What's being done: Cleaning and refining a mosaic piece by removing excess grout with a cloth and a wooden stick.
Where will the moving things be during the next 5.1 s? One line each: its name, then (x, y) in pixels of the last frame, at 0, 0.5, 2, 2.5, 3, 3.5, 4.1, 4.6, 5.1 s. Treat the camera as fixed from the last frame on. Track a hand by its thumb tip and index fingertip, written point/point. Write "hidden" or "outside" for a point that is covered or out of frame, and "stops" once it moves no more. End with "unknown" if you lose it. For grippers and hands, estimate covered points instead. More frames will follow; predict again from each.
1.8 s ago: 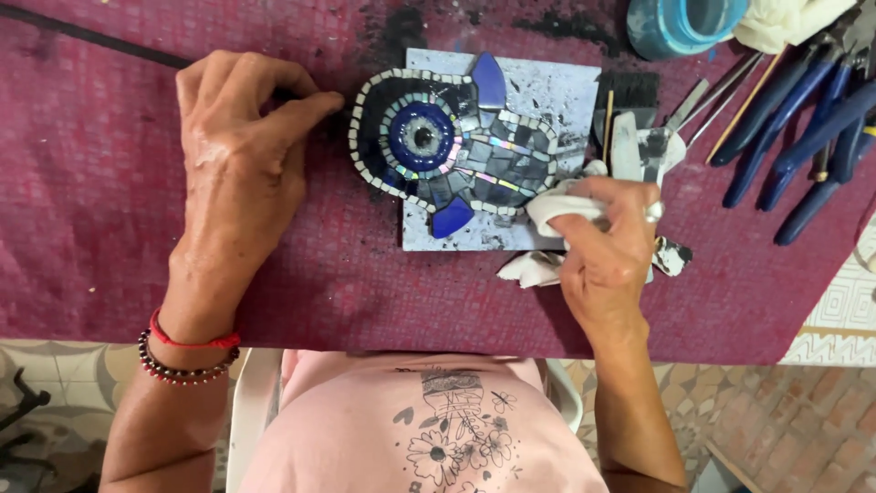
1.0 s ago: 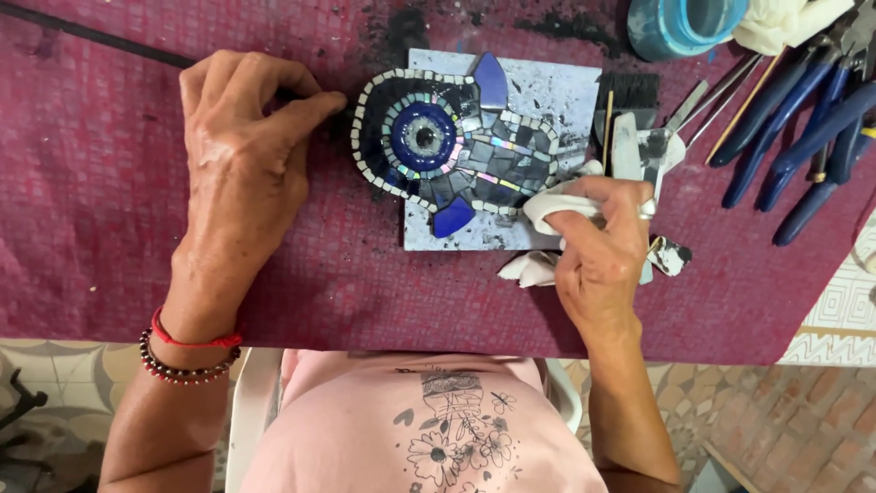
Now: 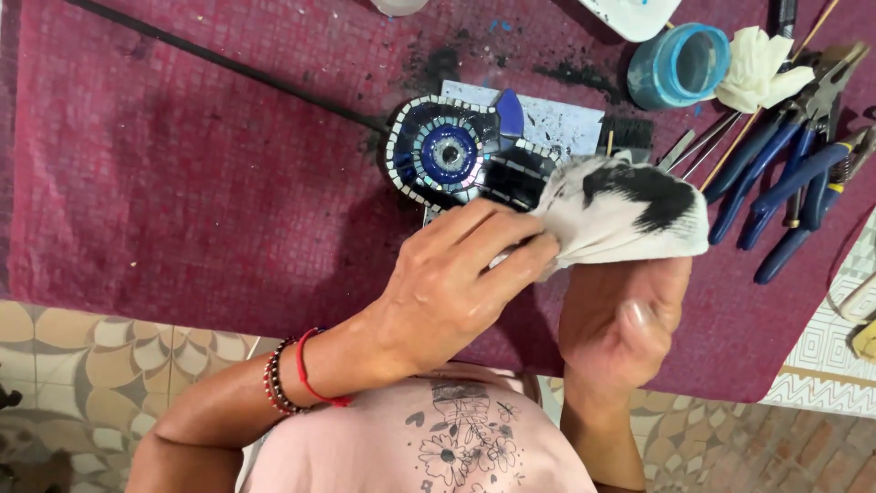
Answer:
white cloth with grout stains: (619, 212) (607, 250) (504, 154) (473, 147) (474, 111) (441, 91) (461, 98) (494, 99) (483, 118)
left hand: (535, 241)/(550, 243) (546, 265)/(550, 252) (365, 114)/(378, 121) (364, 110)/(379, 121) (358, 114)/(380, 121) (355, 116)/(381, 120) (359, 113)/(380, 120) stops
right hand: (630, 300)/(660, 186) (620, 256)/(659, 207) (524, 179)/(503, 166) (475, 192)/(478, 162) (487, 124)/(479, 136) (460, 97)/(452, 111) (480, 103)/(476, 113) (513, 113)/(502, 117) (510, 136)/(487, 136)

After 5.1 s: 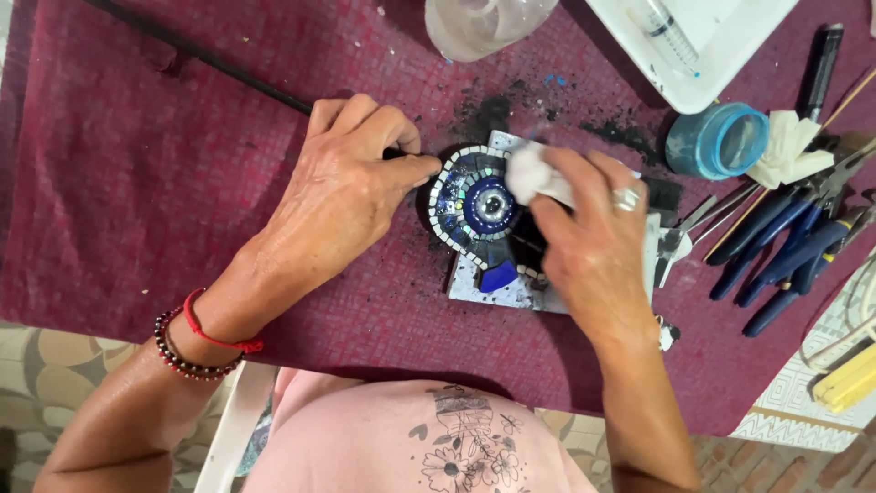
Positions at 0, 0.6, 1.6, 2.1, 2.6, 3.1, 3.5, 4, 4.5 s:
white cloth with grout stains: (537, 175) (548, 192) (454, 240) (457, 191) (445, 225) (454, 239) (502, 264) (525, 253) (520, 245)
right hand: (562, 197)/(539, 194) (562, 218)/(541, 201) (460, 243)/(456, 242) (464, 214)/(473, 213) (477, 230)/(459, 246) (475, 254)/(475, 266) (519, 269)/(512, 283) (532, 255)/(531, 259) (531, 246)/(527, 255)

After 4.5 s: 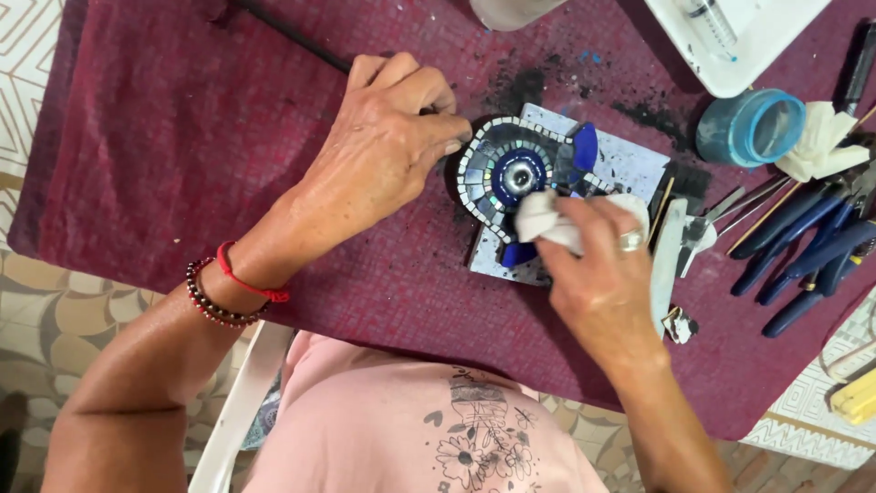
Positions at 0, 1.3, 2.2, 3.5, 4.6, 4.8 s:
white cloth with grout stains: (547, 220) (568, 161) (517, 150) (603, 149) (677, 260) (648, 237)
left hand: (459, 137)/(464, 142) (460, 140)/(466, 143) (458, 140)/(468, 140) (470, 150)/(490, 115) (639, 236)/(628, 256) (605, 162)/(597, 194)
right hand: (558, 221)/(554, 231) (585, 180)/(572, 181) (546, 142)/(512, 160) (608, 177)/(596, 131) (726, 290)/(713, 266) (647, 282)/(672, 283)

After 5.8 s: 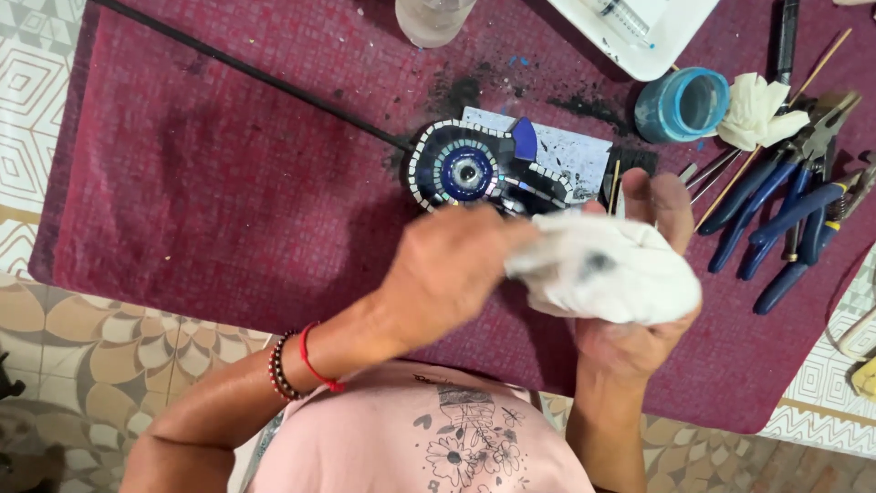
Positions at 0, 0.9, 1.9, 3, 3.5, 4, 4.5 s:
white cloth with grout stains: (609, 267) (439, 194) (451, 131) (475, 130) (466, 140) (441, 126) (447, 142)
left hand: (507, 249)/(528, 233) (407, 147)/(405, 144) (388, 135)/(394, 159) (395, 141)/(405, 147) (395, 142)/(402, 149) (392, 141)/(397, 152) (385, 138)/(398, 150)
right hand: (608, 321)/(652, 242) (450, 205)/(443, 206) (461, 144)/(462, 142) (512, 142)/(485, 150) (479, 142)/(480, 159) (473, 133)/(456, 145) (478, 147)/(462, 161)

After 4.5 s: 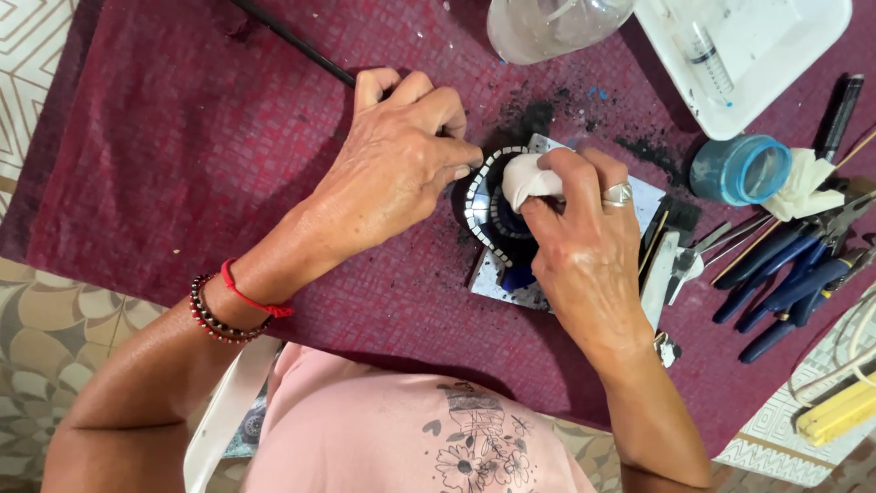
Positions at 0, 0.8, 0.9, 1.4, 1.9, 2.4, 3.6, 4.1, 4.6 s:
white cloth with grout stains: (528, 179) (575, 199) (576, 183) (580, 189) (568, 229) (619, 284) (513, 210) stops
thin wooden stick: (652, 246) (652, 246) (652, 246) (652, 246) (652, 246) (649, 270) (703, 153) (695, 137) (690, 139)
left hand: (458, 160)/(471, 176) (478, 160)/(487, 166) (478, 162)/(488, 166) (478, 164)/(488, 163) (481, 167)/(499, 152) (599, 316)/(625, 293) (581, 276)/(585, 232) stops
right hand: (562, 192)/(542, 203) (596, 232)/(579, 219) (598, 214)/(577, 203) (603, 211)/(579, 204) (569, 260)/(566, 245) (642, 302)/(649, 304) (619, 146)/(629, 129) (598, 148)/(633, 143) (590, 153)/(627, 146)

